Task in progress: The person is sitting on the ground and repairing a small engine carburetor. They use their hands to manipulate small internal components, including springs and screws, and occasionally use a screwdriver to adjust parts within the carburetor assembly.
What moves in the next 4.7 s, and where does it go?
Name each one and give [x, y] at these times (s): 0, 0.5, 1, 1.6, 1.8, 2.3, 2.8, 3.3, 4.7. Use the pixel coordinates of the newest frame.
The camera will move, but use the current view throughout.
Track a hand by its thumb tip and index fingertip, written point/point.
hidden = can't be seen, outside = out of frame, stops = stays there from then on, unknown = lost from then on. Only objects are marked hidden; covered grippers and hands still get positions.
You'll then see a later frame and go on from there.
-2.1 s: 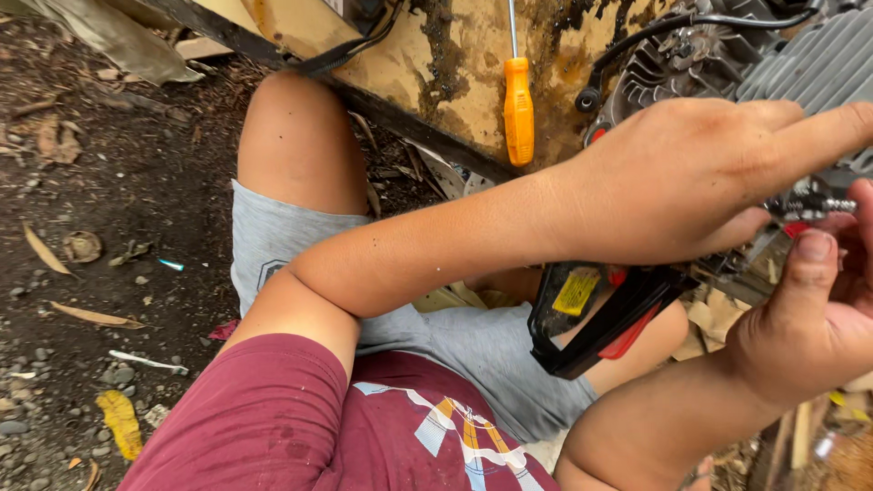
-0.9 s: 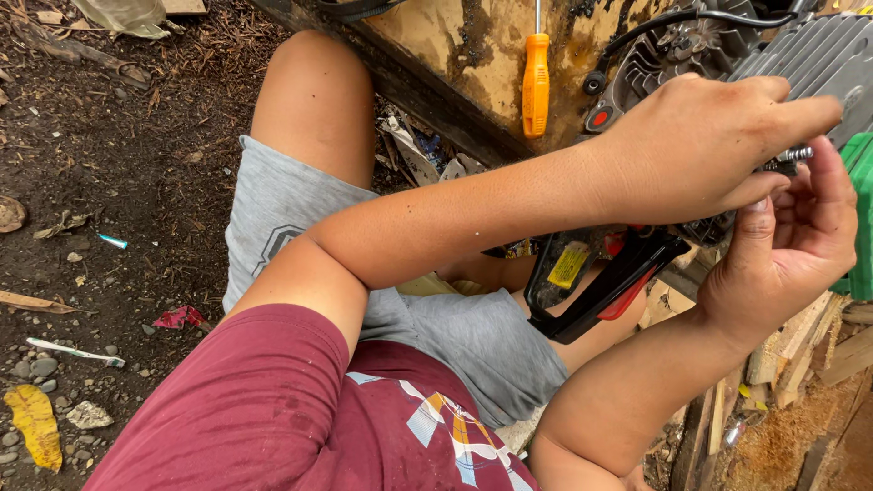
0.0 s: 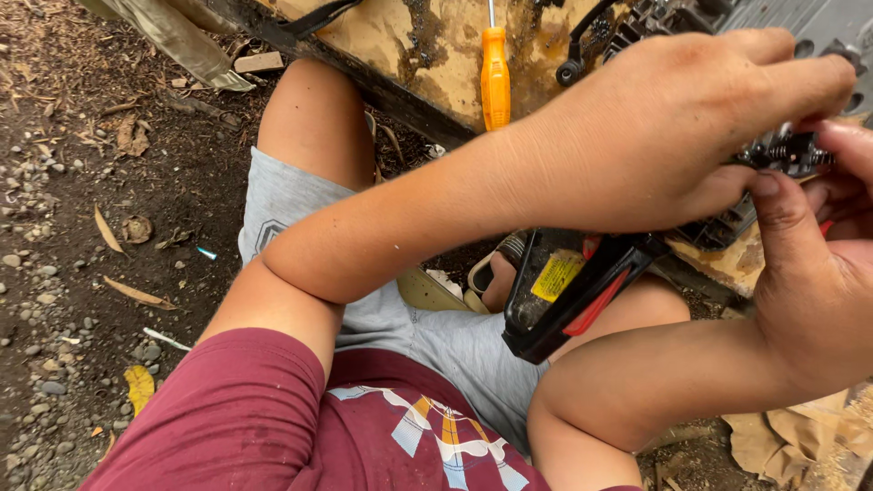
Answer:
small silver carburetor: [783, 151] [753, 159] [731, 175] [774, 193] [774, 198] [779, 179] [810, 184] [787, 155] [729, 165]
left hand: [745, 161]/[830, 95] [699, 147]/[782, 138] [737, 165]/[772, 161] [766, 156]/outside [773, 169]/[850, 175] [765, 145]/outside [767, 158]/[833, 158] [704, 183]/[731, 114] [698, 186]/[782, 127]
right hand: [758, 206]/[812, 162] [813, 204]/[827, 170] [717, 194]/[749, 176] [731, 183]/[739, 168] [731, 175]/[736, 157] [725, 206]/[763, 171] [766, 203]/[790, 187] [763, 194]/[781, 184] [716, 204]/[763, 171]

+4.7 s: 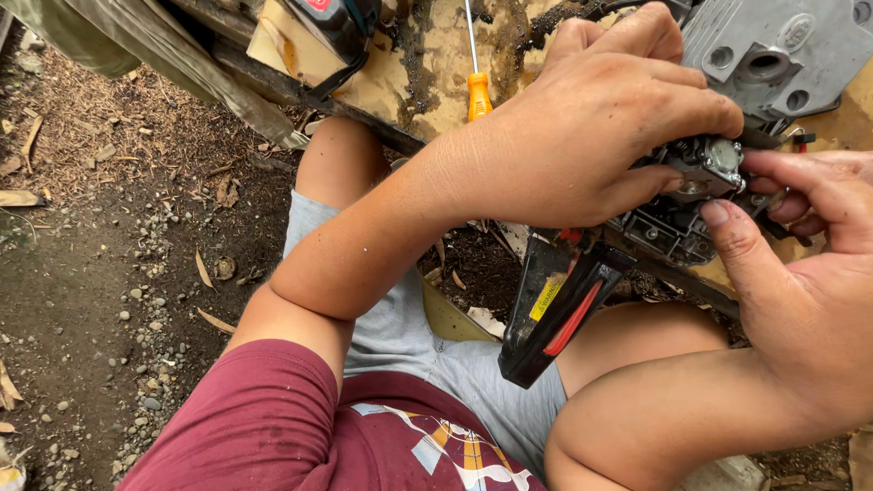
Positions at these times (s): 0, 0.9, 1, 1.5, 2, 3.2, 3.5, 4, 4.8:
small silver carburetor: [707, 166] [772, 179] [762, 170] [763, 181] [784, 196] [819, 227] [792, 214] [712, 183] [663, 155]
left hand: [667, 191]/[734, 123] [663, 190]/[689, 112] [655, 183]/[681, 96] [675, 200]/[680, 155] [673, 203]/[672, 194] [680, 190]/[670, 199] [677, 216]/[665, 201] [674, 202]/[675, 150] [637, 180]/[635, 149]
right hand: [713, 207]/[756, 168] [751, 237]/[785, 210] [756, 237]/[790, 209] [763, 239]/[796, 208] [779, 241]/[806, 211] [824, 235]/[836, 206] [812, 242]/[817, 210] [722, 228]/[754, 188] [747, 200]/[747, 169]

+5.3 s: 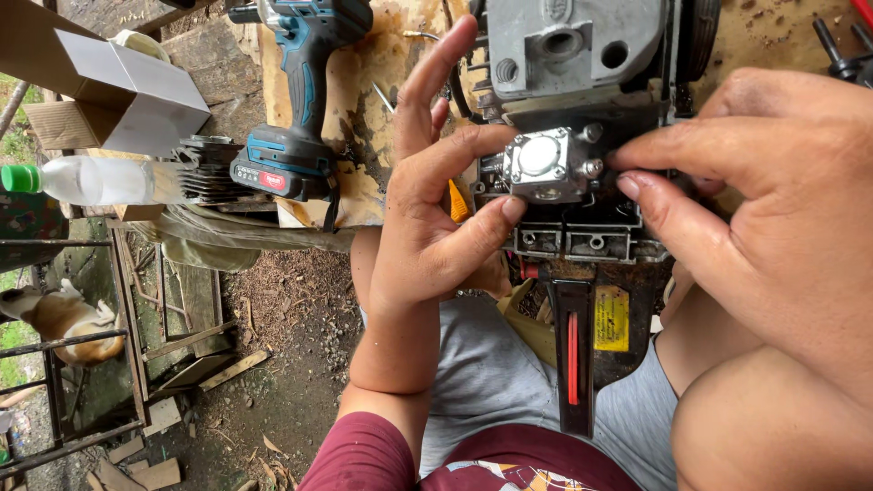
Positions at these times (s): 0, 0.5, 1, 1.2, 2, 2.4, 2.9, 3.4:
small silver carburetor: [546, 164] [551, 165] [550, 188] [544, 191] [566, 201] [571, 190] [639, 224] [696, 216]
left hand: [517, 209]/[517, 157] [520, 205]/[523, 151] [513, 217]/[523, 160] [513, 219]/[527, 153] [532, 228]/[538, 171] [557, 239]/[522, 191] [559, 309]/[570, 279] [549, 283]/[537, 262]
right hand: [631, 185]/[622, 145] [682, 188]/[663, 140] [718, 213]/[694, 184] [721, 228]/[694, 193] [724, 248]/[699, 224] [723, 223]/[697, 184] [656, 271]/[663, 187] [697, 250]/[730, 204]

